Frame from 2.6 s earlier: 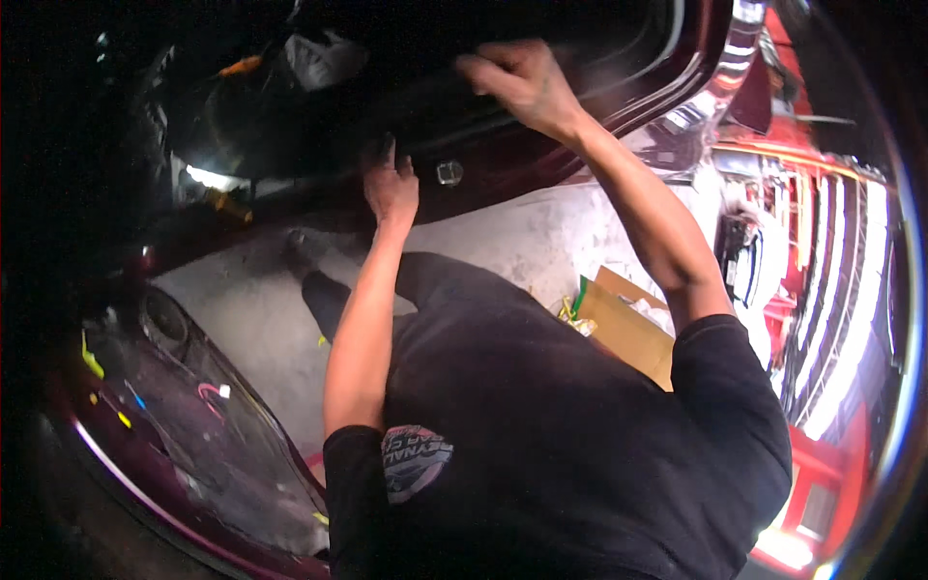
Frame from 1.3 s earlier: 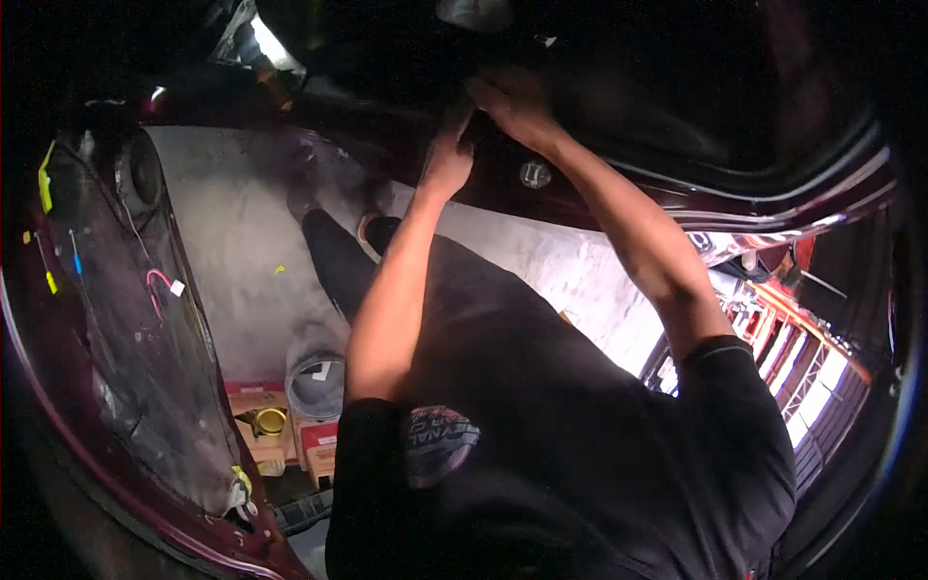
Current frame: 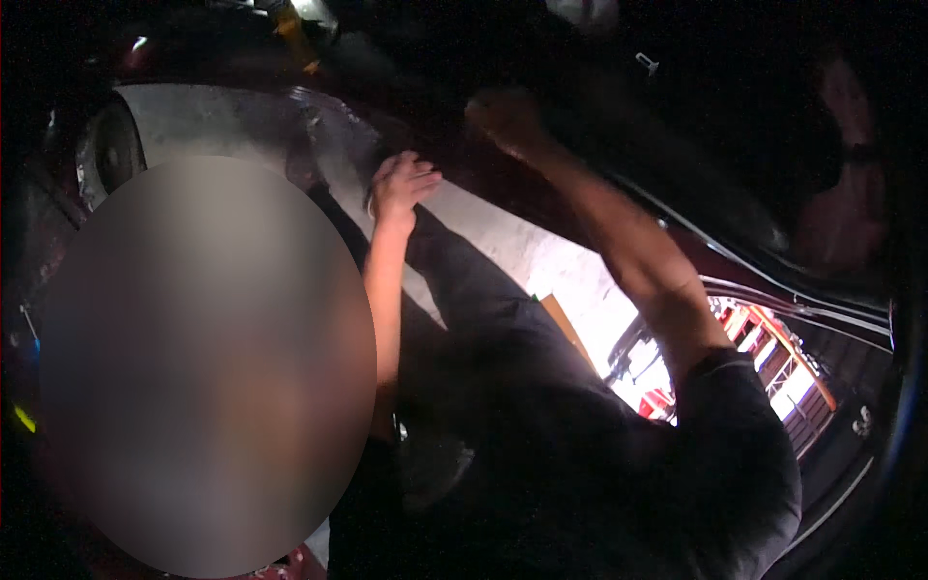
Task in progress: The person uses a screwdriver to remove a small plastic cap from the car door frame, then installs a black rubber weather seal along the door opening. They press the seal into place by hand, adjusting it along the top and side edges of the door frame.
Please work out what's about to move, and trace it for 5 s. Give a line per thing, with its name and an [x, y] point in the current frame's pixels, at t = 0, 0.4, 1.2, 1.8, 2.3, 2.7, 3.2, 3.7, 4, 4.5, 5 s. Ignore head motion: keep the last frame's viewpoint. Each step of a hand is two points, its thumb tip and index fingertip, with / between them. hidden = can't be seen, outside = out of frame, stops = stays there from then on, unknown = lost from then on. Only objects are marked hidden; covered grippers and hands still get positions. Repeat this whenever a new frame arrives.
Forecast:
black rubber weather seal: [558, 142] [533, 129] [611, 160] [609, 149] [606, 159] [578, 125] [643, 48] [678, 106] [684, 97] [682, 125] [688, 125]
left hand: [406, 155]/[414, 156] [362, 247]/[364, 243] [560, 143]/[561, 124] [551, 114]/[560, 84] [589, 93]/[585, 69] [558, 140]/[543, 115] [556, 110]/[537, 83] [624, 138]/[607, 115] [631, 123]/[614, 99] [645, 137]/[640, 119] [669, 138]/[658, 126]
right hand: [463, 117]/[473, 113] [402, 91]/[412, 97] [614, 178]/[607, 149] [641, 183]/[625, 153] [653, 274]/[655, 252] [542, 299]/[543, 282] [500, 282]/[498, 258] [535, 190]/[557, 156] [564, 142]/[550, 131] [619, 152]/[609, 156] [606, 154]/[605, 147]

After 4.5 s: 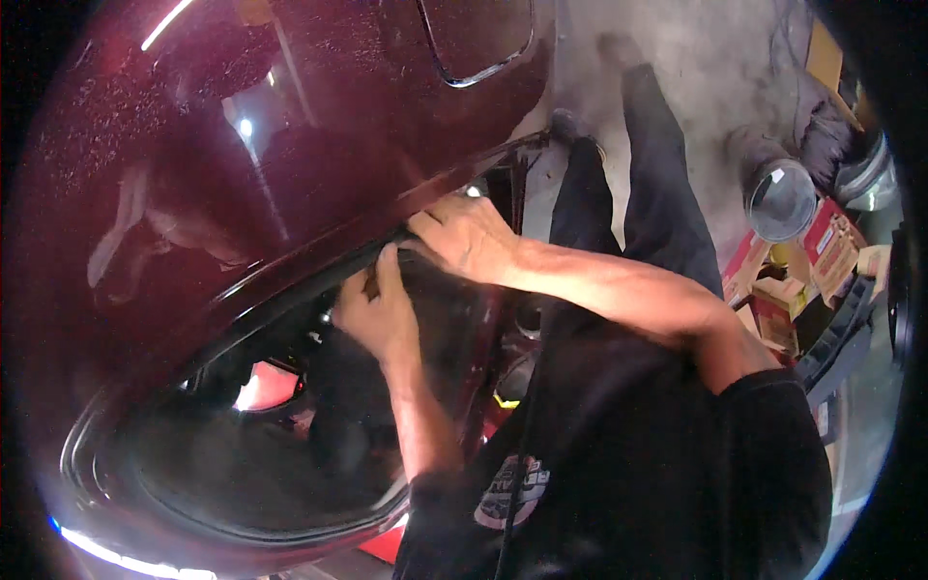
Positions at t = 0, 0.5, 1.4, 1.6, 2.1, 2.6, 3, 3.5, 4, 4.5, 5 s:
black rubber weather seal: [341, 270] [328, 262] [349, 248] [346, 246] [363, 225] [349, 216] [348, 221] [349, 228] [186, 213] [146, 277] [203, 409]
left hand: [378, 250]/[378, 256] [358, 262]/[369, 268] [398, 221]/[405, 224] [418, 215]/[424, 221] [441, 201]/[443, 203] [459, 198]/[457, 200] [468, 196]/[461, 193] [478, 180]/[473, 190] [357, 205]/[358, 182] [237, 281]/[229, 252] [170, 402]/[134, 390]
right hand: [411, 244]/[417, 220] [423, 243]/[416, 226] [549, 171]/[548, 167] [557, 177]/[555, 170] [598, 174]/[597, 164] [615, 173]/[615, 163] [642, 180]/[641, 170] [673, 187]/[672, 179] [679, 171]/[674, 166] [675, 98]/[665, 94] [668, 1]/outside

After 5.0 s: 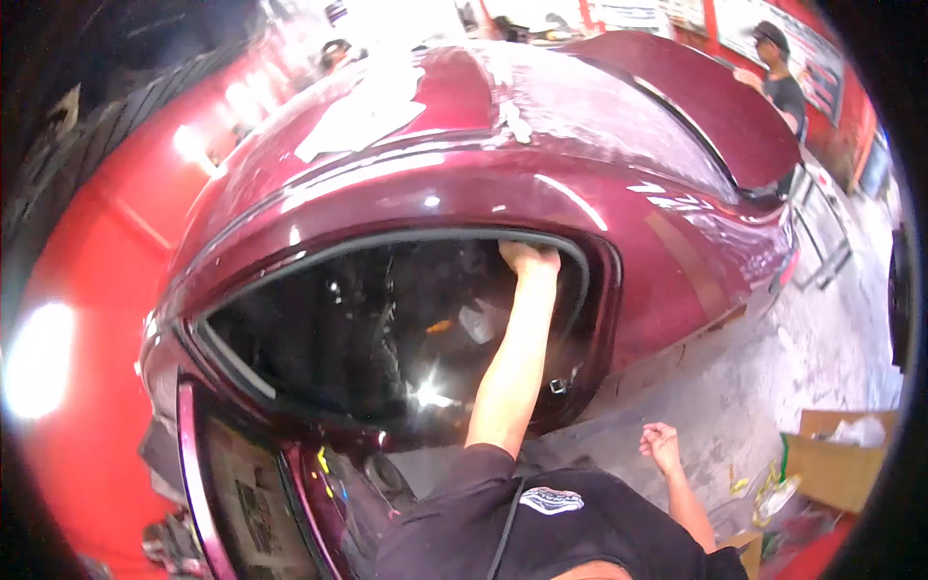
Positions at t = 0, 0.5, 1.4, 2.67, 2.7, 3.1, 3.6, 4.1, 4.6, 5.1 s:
black rubber weather seal: [471, 233] [433, 217] [387, 231] [363, 248] [363, 250] [357, 258] [422, 242] [405, 245] [407, 242] [364, 257]
left hand: [494, 220]/[511, 199] [430, 236]/[449, 216] [289, 250]/[294, 227] [198, 313]/[203, 288] [194, 309]/[199, 283] [186, 311]/[191, 285] [194, 315]/[198, 284] [205, 315]/[212, 289] [206, 298]/[205, 290] [188, 301]/[181, 295]
right hand: [649, 431]/[646, 428] [626, 397]/[622, 393] [493, 192]/[496, 156] [341, 297]/[329, 279] [346, 286]/[329, 271] [357, 247]/[322, 224] [297, 267]/[266, 244] [228, 299]/[206, 282] [202, 317]/[192, 298] [196, 325]/[181, 306]

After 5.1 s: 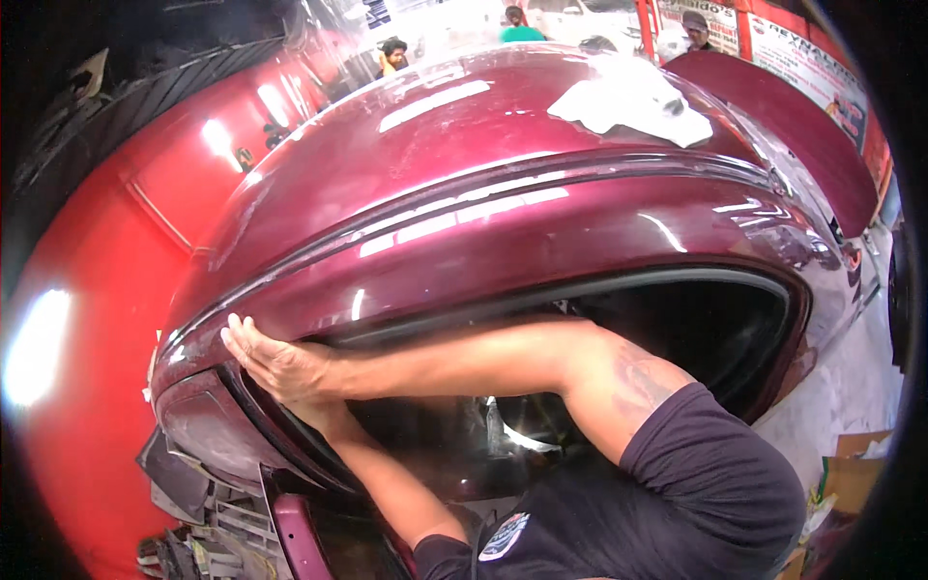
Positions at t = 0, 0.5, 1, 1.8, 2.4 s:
black rubber weather seal: [594, 286] [594, 240] [594, 240] [739, 235] [736, 219]
left hand: [252, 330]/[239, 319] [380, 392]/[386, 383] [571, 499]/[572, 501] [571, 563]/[573, 557] [539, 544]/[537, 536]
right hand: [266, 371]/[239, 338] [518, 477]/[505, 465] [677, 444]/[669, 436] [662, 470]/[652, 463] [651, 482]/[645, 474]

